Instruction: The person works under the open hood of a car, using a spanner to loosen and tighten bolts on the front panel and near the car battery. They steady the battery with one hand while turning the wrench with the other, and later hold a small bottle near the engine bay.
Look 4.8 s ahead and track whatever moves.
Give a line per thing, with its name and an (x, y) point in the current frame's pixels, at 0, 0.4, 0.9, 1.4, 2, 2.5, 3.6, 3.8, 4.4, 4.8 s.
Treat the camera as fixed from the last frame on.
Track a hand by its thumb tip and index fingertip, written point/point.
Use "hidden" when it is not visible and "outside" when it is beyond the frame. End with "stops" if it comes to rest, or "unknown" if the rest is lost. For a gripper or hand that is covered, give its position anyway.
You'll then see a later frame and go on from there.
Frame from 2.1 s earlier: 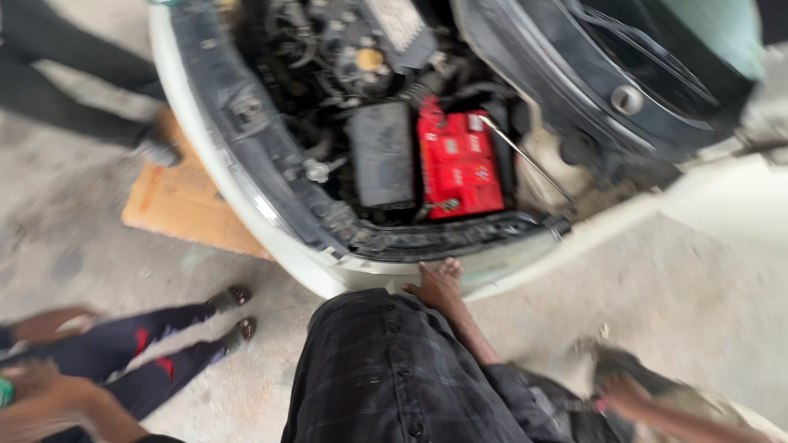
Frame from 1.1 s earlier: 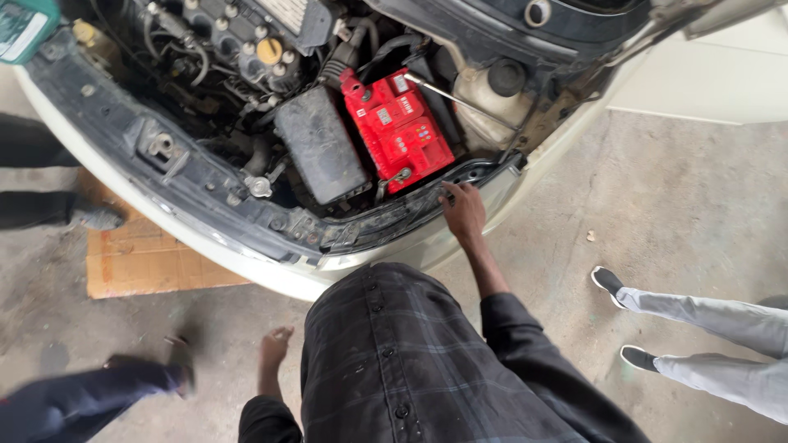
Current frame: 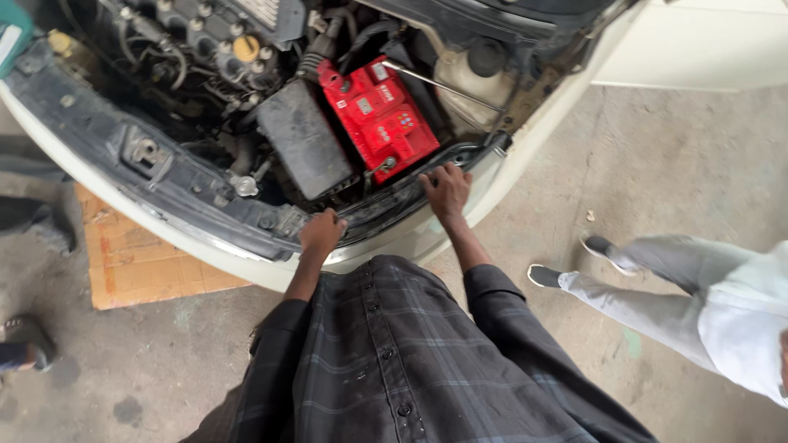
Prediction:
left hand: (347, 221)/(336, 219) (351, 218)/(334, 226) (354, 214)/(345, 214) (353, 205)/(352, 211) (356, 217)/(338, 222) (345, 220)/(346, 221) (315, 219)/(314, 215) (314, 215)/(313, 211) (312, 216)/(310, 215) (315, 225)/(309, 225)
right hand: (418, 173)/(429, 173) (420, 176)/(423, 170) (425, 172)/(427, 165) (424, 166)/(426, 158) (421, 173)/(419, 166) (422, 169)/(429, 167) (423, 160)/(434, 152) (421, 155)/(432, 148) (424, 168)/(433, 162) (421, 171)/(431, 165)

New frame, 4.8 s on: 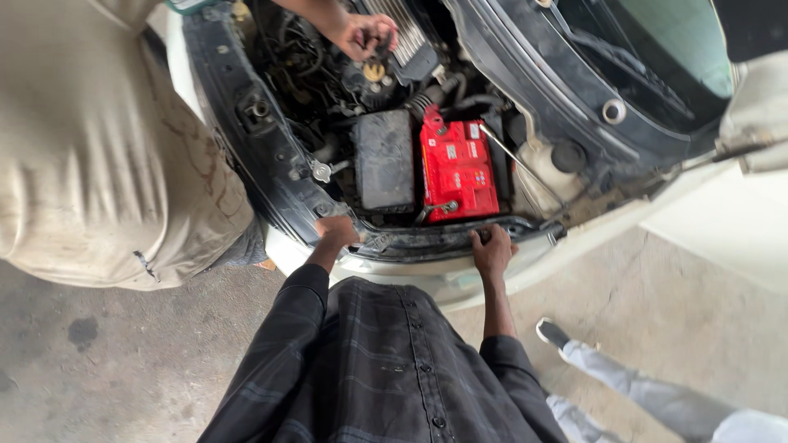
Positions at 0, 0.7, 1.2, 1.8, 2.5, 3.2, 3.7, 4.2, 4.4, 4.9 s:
silver ring spanner: hidden hidden hidden (12, 426) (366, 296) (451, 277) (470, 267) (514, 256) (490, 264) (489, 266)
left hand: (354, 234)/(347, 232) (358, 236)/(346, 231) (359, 235)/(343, 231) (134, 347)/(98, 398) (356, 310)/(353, 298) (434, 297)/(441, 304) (435, 278)/(438, 278) (459, 264)/(476, 229) (458, 250)/(483, 229) (451, 252)/(477, 232)
right hand: (469, 228)/(480, 227) (469, 231)/(479, 229) (471, 229)/(481, 229) (480, 224)/(488, 224) (400, 286)/(392, 276) (461, 266)/(448, 268) (466, 258)/(465, 263) (495, 245)/(498, 244) (478, 252)/(479, 260) (484, 249)/(476, 263)

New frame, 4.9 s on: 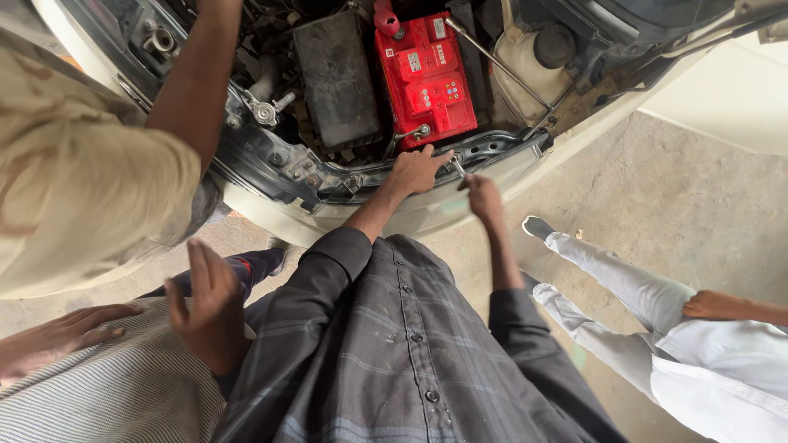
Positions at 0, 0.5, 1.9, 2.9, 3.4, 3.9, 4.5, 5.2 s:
silver ring spanner: (472, 187) (510, 145) (504, 145) (490, 130) (487, 113) (482, 117) (493, 156) (475, 190)
left hand: (430, 176)/(456, 150) (430, 177)/(457, 151) (437, 181)/(461, 149) (435, 191)/(443, 145) (438, 203)/(454, 151) (450, 189)/(456, 147) (443, 197)/(446, 155) (427, 196)/(439, 153)
right hand: (465, 168)/(458, 183) (474, 148)/(481, 159) (464, 154)/(480, 164) (453, 147)/(466, 139) (459, 148)/(466, 135) (461, 145)/(469, 130) (459, 149)/(483, 147) (461, 183)/(475, 204)

